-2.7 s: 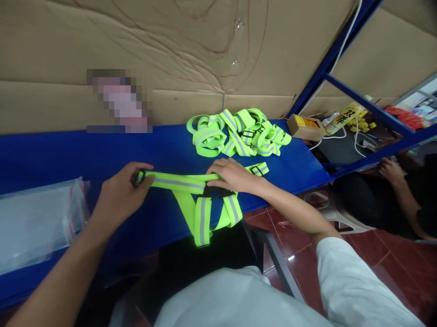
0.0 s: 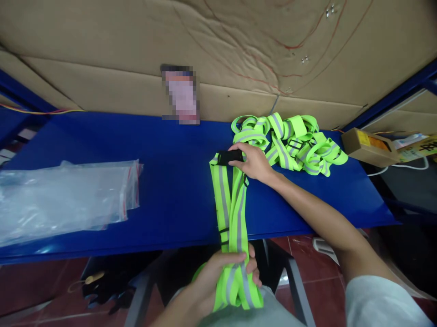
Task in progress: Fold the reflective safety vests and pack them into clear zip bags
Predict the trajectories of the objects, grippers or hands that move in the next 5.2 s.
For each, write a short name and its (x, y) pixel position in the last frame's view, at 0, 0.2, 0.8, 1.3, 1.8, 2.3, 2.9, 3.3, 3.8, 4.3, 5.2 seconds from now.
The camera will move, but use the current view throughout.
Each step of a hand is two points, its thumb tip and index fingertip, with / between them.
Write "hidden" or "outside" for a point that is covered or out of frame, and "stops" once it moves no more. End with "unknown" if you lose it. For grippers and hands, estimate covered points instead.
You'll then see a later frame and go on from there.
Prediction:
neon green reflective safety vest: (232, 223) (235, 230) (234, 231) (229, 205) (229, 180) (235, 186) (228, 186) (229, 186) (227, 185) (225, 183) (212, 179)
left hand: (246, 257)/(252, 258) (245, 242)/(257, 252) (244, 249)/(259, 258) (242, 273)/(245, 266) (231, 209)/(221, 150) (238, 150)/(234, 140) (237, 157)/(241, 151) (226, 149)/(229, 148) (227, 151)/(226, 142) (226, 148)/(227, 147) (195, 133)/(192, 132)
right hand: (230, 162)/(227, 153) (230, 165)/(220, 163) (228, 186)/(220, 171) (225, 142)/(235, 155) (232, 89)/(237, 135) (240, 129)/(234, 119) (222, 116)/(233, 128) (223, 116)/(223, 120) (222, 141)/(218, 119) (229, 134)/(226, 120) (213, 159)/(211, 158)

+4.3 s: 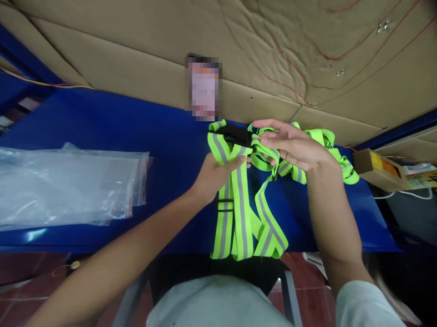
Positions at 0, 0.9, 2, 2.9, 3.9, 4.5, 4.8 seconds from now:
neon green reflective safety vest: (243, 193) (232, 188) (217, 196) (233, 193) (252, 196) (231, 221) (232, 223)
left hand: (250, 156)/(248, 154) (217, 135)/(214, 133) (223, 132)/(222, 130) (255, 167)/(257, 157) (269, 203)/(277, 192) (240, 210)/(245, 206) (244, 214)/(248, 210)
right hand: (259, 144)/(253, 127) (248, 173)/(237, 167) (255, 251)/(249, 227) (245, 119)/(234, 131) (260, 144)/(261, 142) (241, 178)/(229, 174) (233, 188)/(229, 176)

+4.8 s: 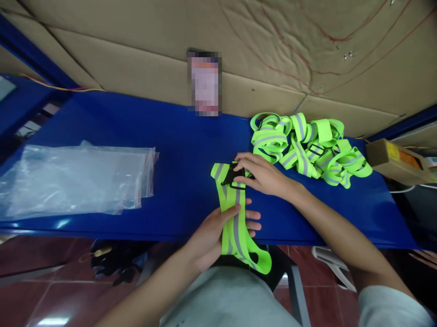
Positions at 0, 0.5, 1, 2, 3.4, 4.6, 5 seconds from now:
neon green reflective safety vest: (235, 214) (240, 211) (244, 219) (247, 210) (242, 199) (240, 195) (241, 192)
left hand: (245, 205)/(251, 202) (251, 207)/(253, 202) (253, 210)/(255, 212) (261, 190)/(259, 183) (263, 205)/(264, 193) (259, 191)/(261, 181) (263, 199)/(254, 201)
right hand: (236, 180)/(232, 169) (237, 169)/(231, 158) (244, 205)/(234, 195) (253, 170)/(238, 158) (249, 188)/(245, 169) (254, 192)/(245, 163) (258, 169)/(257, 155)

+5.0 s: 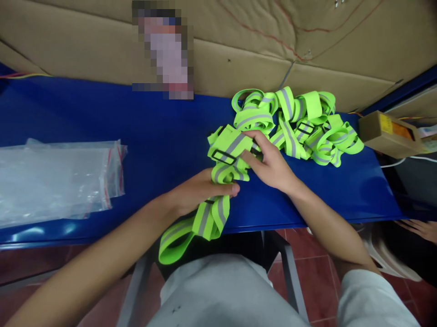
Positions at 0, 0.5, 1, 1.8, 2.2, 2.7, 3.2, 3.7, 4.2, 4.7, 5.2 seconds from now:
neon green reflective safety vest: (220, 182) (238, 179) (239, 189) (257, 181) (239, 180) (228, 178) (214, 169) (230, 181) (242, 163) (233, 159) (213, 162)
left hand: (244, 187)/(236, 190) (242, 227)/(233, 217) (221, 251)/(218, 247) (221, 245)/(209, 159) (257, 189)/(252, 178) (250, 177)/(246, 176) (229, 156)/(229, 148) (239, 187)/(239, 157) (251, 191)/(249, 187) (250, 178)/(249, 185) (227, 154)/(234, 156)
right hand: (236, 155)/(236, 138) (259, 149)/(256, 141) (264, 152)/(255, 143) (280, 153)/(261, 146) (255, 140)/(247, 137) (248, 148)/(236, 136) (237, 170)/(221, 163) (233, 169)/(227, 150) (251, 142)/(242, 142) (230, 155)/(235, 134) (230, 179)/(210, 164)

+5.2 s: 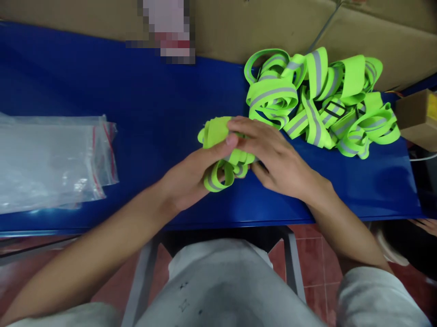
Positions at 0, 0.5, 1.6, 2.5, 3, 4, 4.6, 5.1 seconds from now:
neon green reflective safety vest: (224, 150) (240, 154) (226, 139) (256, 143) (219, 243) (241, 160) (262, 195) (226, 208)
clear zip bag: hidden hidden hidden outside (185, 161) (180, 133) (179, 138) (196, 143)
left hand: (244, 140)/(251, 143) (261, 175)/(259, 151) (236, 132)/(252, 132) (99, 165)/(83, 170) (214, 190)/(209, 195) (205, 161)/(207, 161) (203, 164)/(203, 163) (182, 146)/(180, 152)
right hand: (243, 171)/(220, 152) (244, 155)/(235, 136) (218, 176)/(237, 109) (238, 165)/(246, 123) (239, 246)/(210, 224) (236, 184)/(242, 139) (264, 217)/(248, 163) (242, 219)/(215, 198)

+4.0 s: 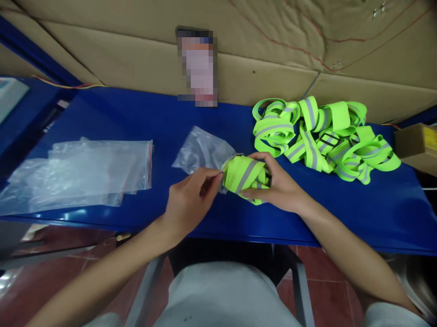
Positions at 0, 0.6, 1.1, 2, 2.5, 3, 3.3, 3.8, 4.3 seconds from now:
neon green reflective safety vest: (246, 178) (261, 206) (232, 218) (250, 180) (256, 179) (258, 176) (256, 174) (253, 176) (246, 168)
clear zip bag: (203, 156) (201, 160) (213, 164) (205, 174) (204, 171) (215, 168) (213, 165) (210, 166) (211, 157)
left hand: (218, 177)/(220, 178) (216, 180)/(216, 179) (203, 166)/(200, 170) (215, 196)/(222, 151) (234, 200)/(238, 151) (253, 198)/(253, 150) (253, 185)/(255, 150) (248, 185)/(256, 153) (250, 180)/(245, 137)
right hand: (241, 197)/(248, 162) (262, 225)/(251, 179) (245, 230)/(223, 207) (246, 193)/(247, 164) (255, 178)/(251, 159) (257, 176)/(264, 159) (249, 176)/(259, 160) (240, 184)/(248, 162) (243, 183)/(245, 163)

